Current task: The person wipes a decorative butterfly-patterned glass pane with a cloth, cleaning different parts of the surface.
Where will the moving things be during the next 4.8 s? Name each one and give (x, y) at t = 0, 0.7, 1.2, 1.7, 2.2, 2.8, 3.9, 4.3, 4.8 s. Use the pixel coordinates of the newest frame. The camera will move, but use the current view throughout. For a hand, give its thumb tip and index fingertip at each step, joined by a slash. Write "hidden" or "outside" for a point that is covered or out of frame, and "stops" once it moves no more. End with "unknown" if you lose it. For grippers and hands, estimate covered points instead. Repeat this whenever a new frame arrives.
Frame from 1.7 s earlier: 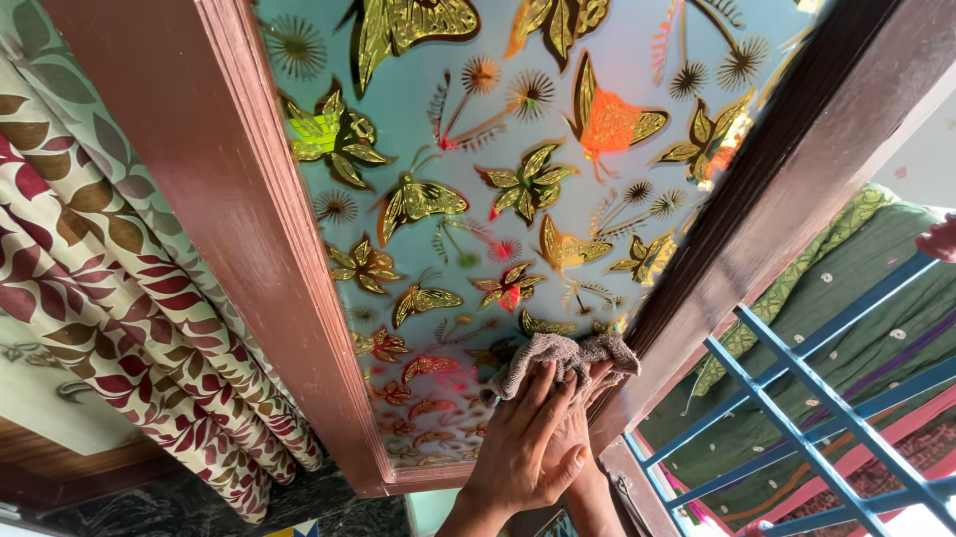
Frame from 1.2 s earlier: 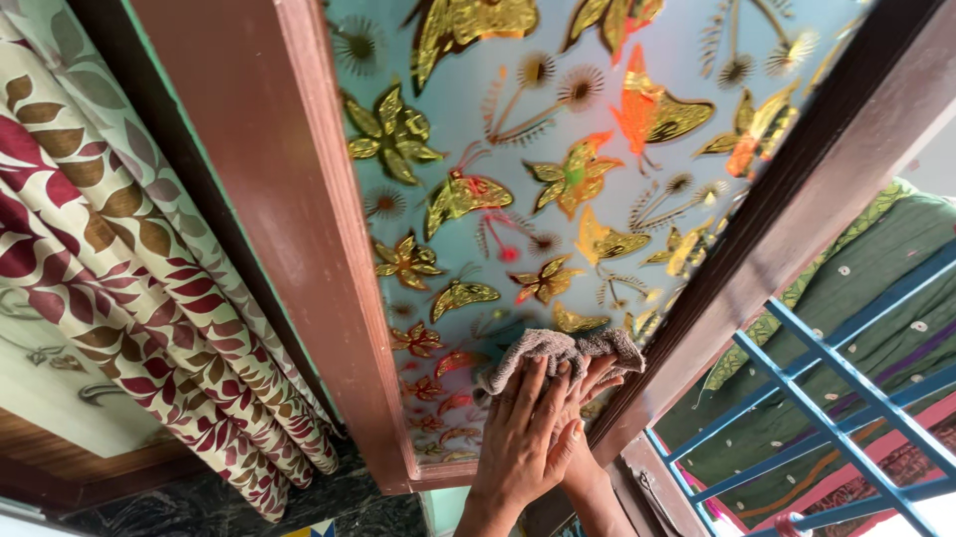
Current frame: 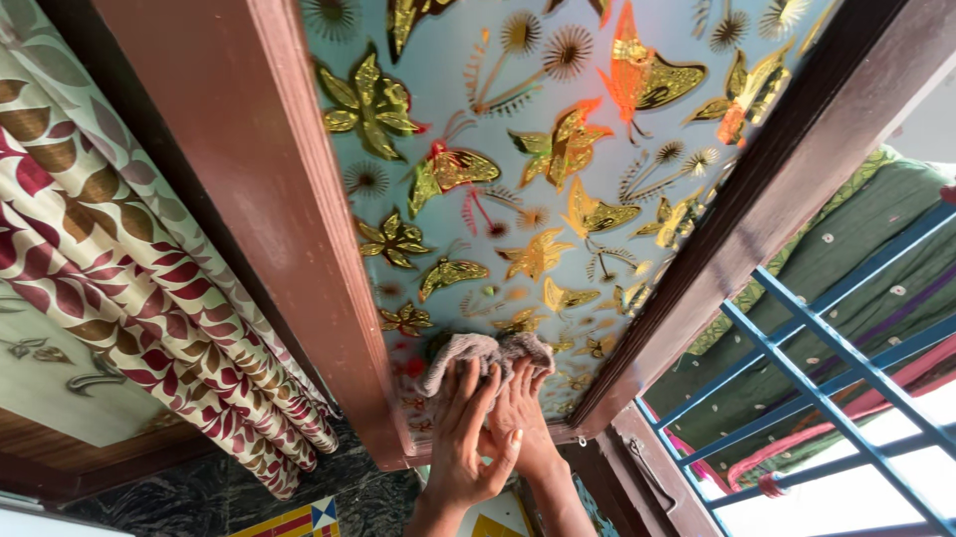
brownish-grey cleaning cloth: (487, 358) (565, 350) (474, 367) (451, 384) (500, 371) (570, 361) (464, 400) (456, 412) (532, 399)
left hand: (512, 429)/(492, 370) (579, 408)/(577, 359) (505, 414)/(476, 369) (490, 431)/(424, 396) (547, 427)/(495, 376) (597, 423)/(583, 367) (491, 435)/(456, 396) (491, 447)/(448, 409) (566, 457)/(532, 398)
right hand: (473, 416)/(502, 359) (541, 407)/(547, 370) (455, 418)/(479, 366) (445, 430)/(459, 383) (493, 404)/(501, 362) (541, 409)/(554, 369) (457, 440)/(466, 400) (453, 455)/(454, 417) (500, 434)/(519, 397)

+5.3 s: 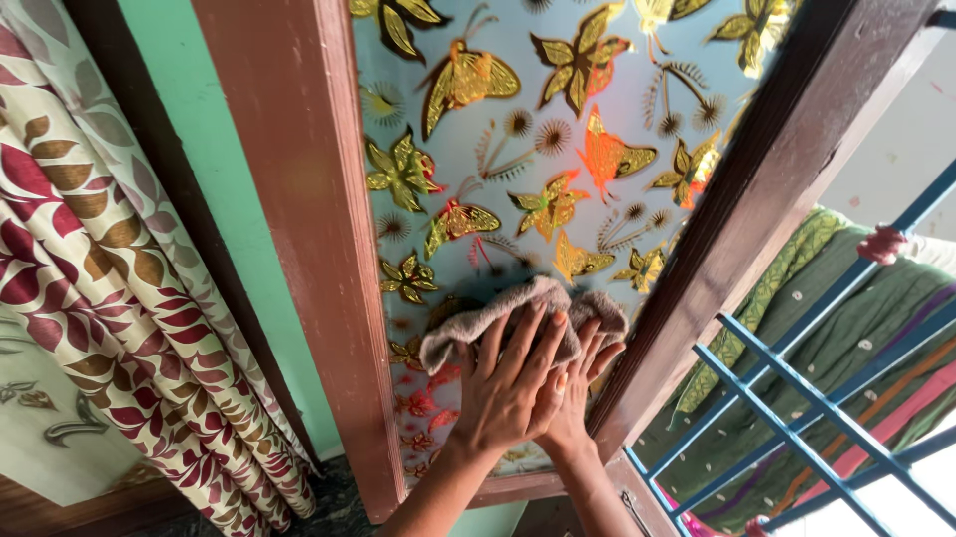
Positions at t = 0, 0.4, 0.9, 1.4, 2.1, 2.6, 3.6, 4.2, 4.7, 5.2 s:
brownish-grey cleaning cloth: (523, 324) (533, 281) (543, 244) (555, 171) (599, 104) (593, 70) outside outside outside outside
left hand: (559, 374)/(555, 318) (571, 337)/(569, 276) (579, 307)/(583, 244) (596, 246)/(592, 167) (638, 193)/(641, 101) (622, 171)/(640, 74) (600, 91)/outside (606, 32)/outside unknown
right hand: (523, 367)/(559, 321) (550, 333)/(582, 278) (555, 307)/(595, 245) (577, 250)/(619, 169) (620, 202)/(666, 96) (643, 156)/(674, 87) (616, 70)/outside outside unknown

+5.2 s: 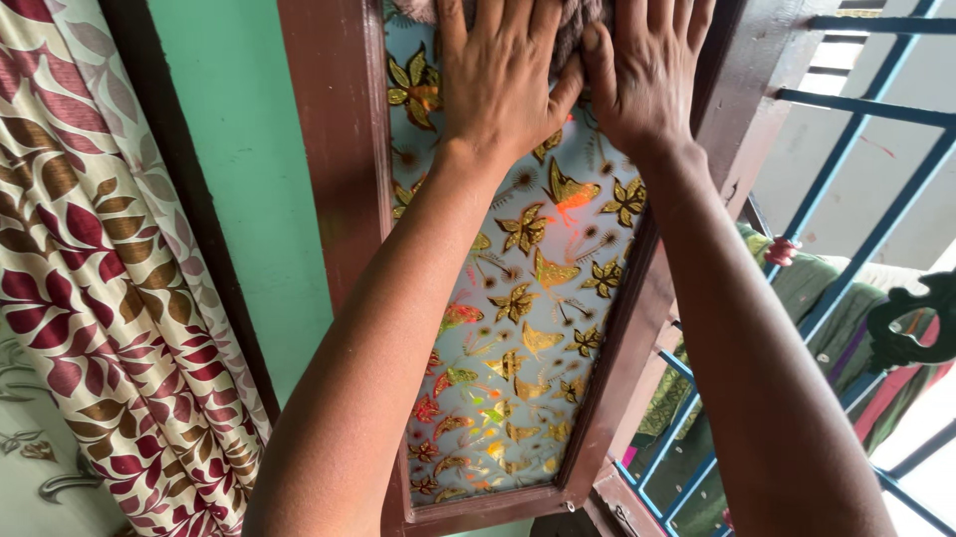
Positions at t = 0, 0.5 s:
brownish-grey cleaning cloth: (568, 21) (587, 30)
left hand: (581, 54)/outside (580, 86)/outside
right hand: (593, 31)/outside (594, 54)/outside

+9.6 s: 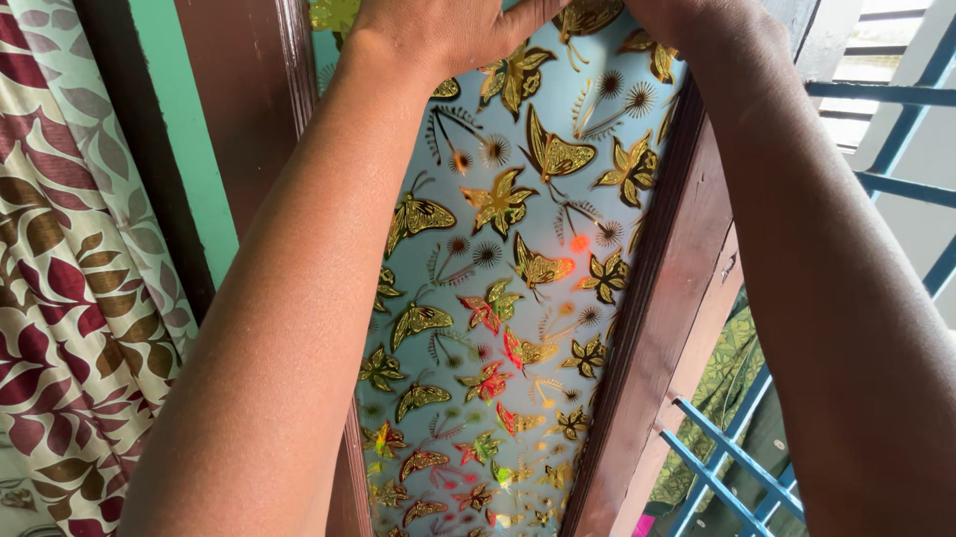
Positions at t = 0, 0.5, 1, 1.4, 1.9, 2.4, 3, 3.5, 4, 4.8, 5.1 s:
brownish-grey cleaning cloth: hidden hidden (533, 117) (526, 145) (532, 126) (525, 149) (526, 156) (526, 162) (527, 160) (526, 193) (550, 154)

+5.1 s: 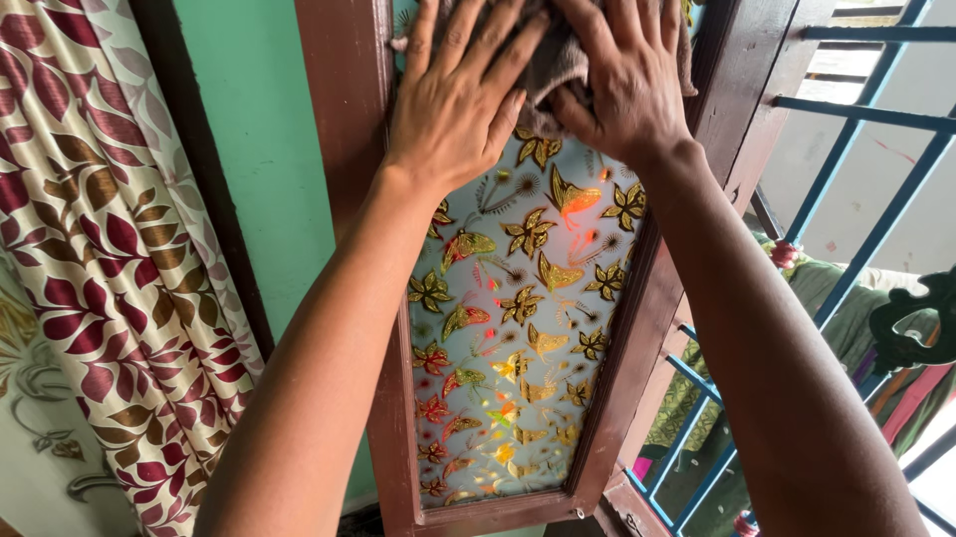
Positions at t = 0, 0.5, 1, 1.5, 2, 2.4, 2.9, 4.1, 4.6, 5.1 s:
brownish-grey cleaning cloth: (550, 52) (551, 48) (548, 67) (553, 76) (546, 119) (544, 151) (535, 184) hidden hidden (565, 52)
left hand: (527, 94)/(540, 12) (518, 91)/outside (513, 122)/(536, 34) (523, 138)/(543, 52) (519, 179)/(538, 102) (515, 211)/(534, 140) (499, 241)/(525, 176) unknown
right hand: (546, 92)/outside (559, 77)/outside (545, 98)/outside (554, 110)/(581, 18) (543, 147)/(572, 67) (541, 180)/(565, 110) (537, 220)/(555, 147) unknown

